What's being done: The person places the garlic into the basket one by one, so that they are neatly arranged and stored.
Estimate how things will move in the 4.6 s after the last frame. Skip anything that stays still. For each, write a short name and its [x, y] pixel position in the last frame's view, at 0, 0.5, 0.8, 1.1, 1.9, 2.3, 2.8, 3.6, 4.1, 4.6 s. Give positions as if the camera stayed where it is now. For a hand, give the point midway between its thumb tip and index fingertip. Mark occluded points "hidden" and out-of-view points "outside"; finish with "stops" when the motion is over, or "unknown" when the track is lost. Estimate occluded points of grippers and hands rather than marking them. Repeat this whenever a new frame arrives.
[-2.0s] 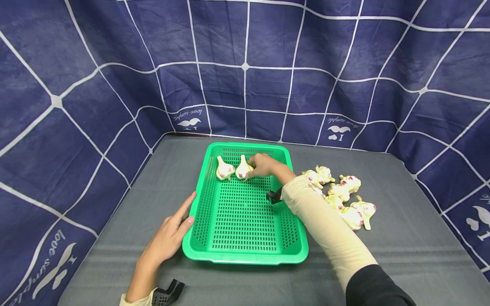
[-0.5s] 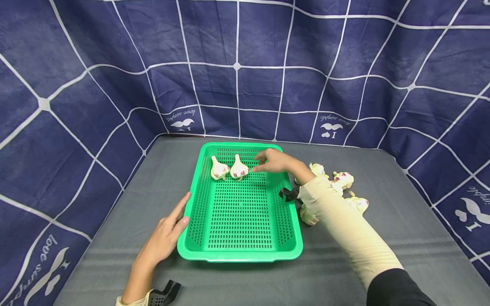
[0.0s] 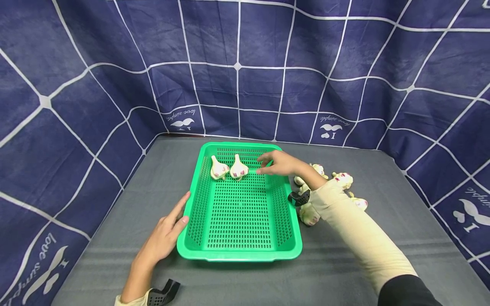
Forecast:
right hand: [254, 168] [261, 172] [265, 173] [270, 176] [295, 185] [303, 190] [310, 197] [309, 214] [311, 217] [311, 218]

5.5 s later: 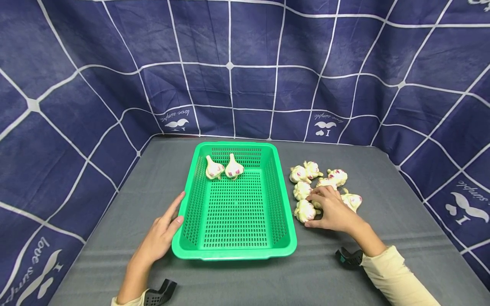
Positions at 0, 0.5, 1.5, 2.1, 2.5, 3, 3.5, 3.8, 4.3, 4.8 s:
white garlic bulb: [305, 211] [311, 211] [317, 204] [316, 201] [312, 195] [306, 187] [298, 179] [290, 173] [278, 167] [266, 163]
right hand: [305, 215] [311, 216] [312, 209] [312, 205] [311, 201] [304, 190] [295, 183] [287, 176] [279, 173] [265, 169]

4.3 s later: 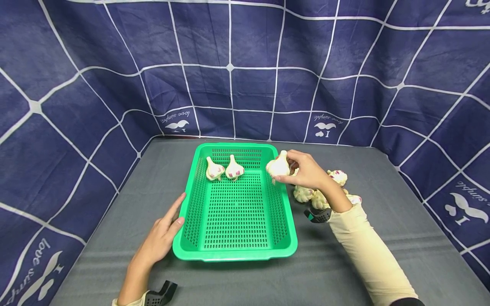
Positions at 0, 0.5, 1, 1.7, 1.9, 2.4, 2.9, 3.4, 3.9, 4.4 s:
white garlic bulb: [278, 167] [266, 164] [256, 163] [250, 163] [250, 166] [253, 170] stops
right hand: [279, 174] [265, 169] [255, 168] [249, 167] [248, 168] [251, 173] [252, 174] [252, 172] [254, 170] [258, 164]

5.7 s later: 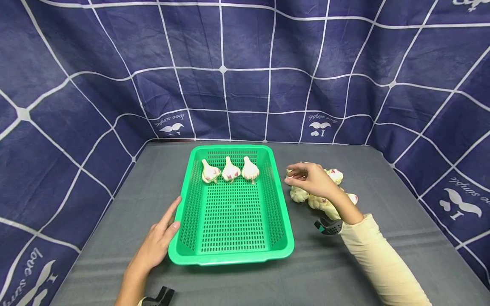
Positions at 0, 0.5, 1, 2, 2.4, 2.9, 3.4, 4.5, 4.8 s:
white garlic bulb: [333, 211] [333, 211] [333, 211] [333, 211] [333, 211] [335, 209] [336, 209] [327, 198] [319, 194]
right hand: [285, 176] [300, 180] [315, 191] [328, 210] [328, 212] [329, 213] [332, 213] [326, 200] [320, 195]

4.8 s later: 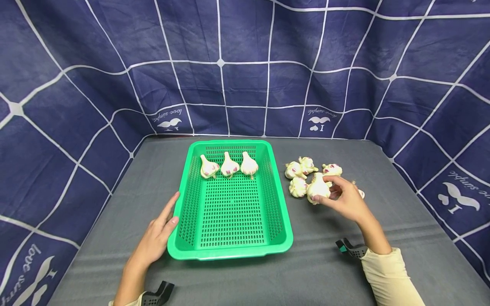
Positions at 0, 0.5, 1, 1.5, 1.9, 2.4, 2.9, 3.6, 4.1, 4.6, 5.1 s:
white garlic bulb: [318, 190] [312, 181] [302, 176] [291, 174] [280, 171] [268, 161] [247, 164] [226, 165] [212, 167] [210, 177] [209, 184]
right hand: [319, 191] [312, 183] [302, 178] [291, 175] [280, 171] [266, 159] [245, 162] [224, 165] [207, 168] [206, 177] [205, 183]

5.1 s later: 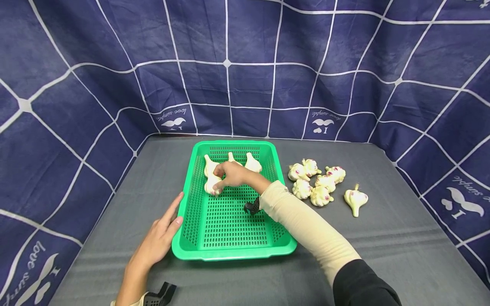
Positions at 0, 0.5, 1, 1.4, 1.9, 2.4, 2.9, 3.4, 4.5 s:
right hand: [209, 183] [208, 184] [209, 180] [213, 174] [226, 164] [243, 169] [259, 173] [273, 176] [320, 184]

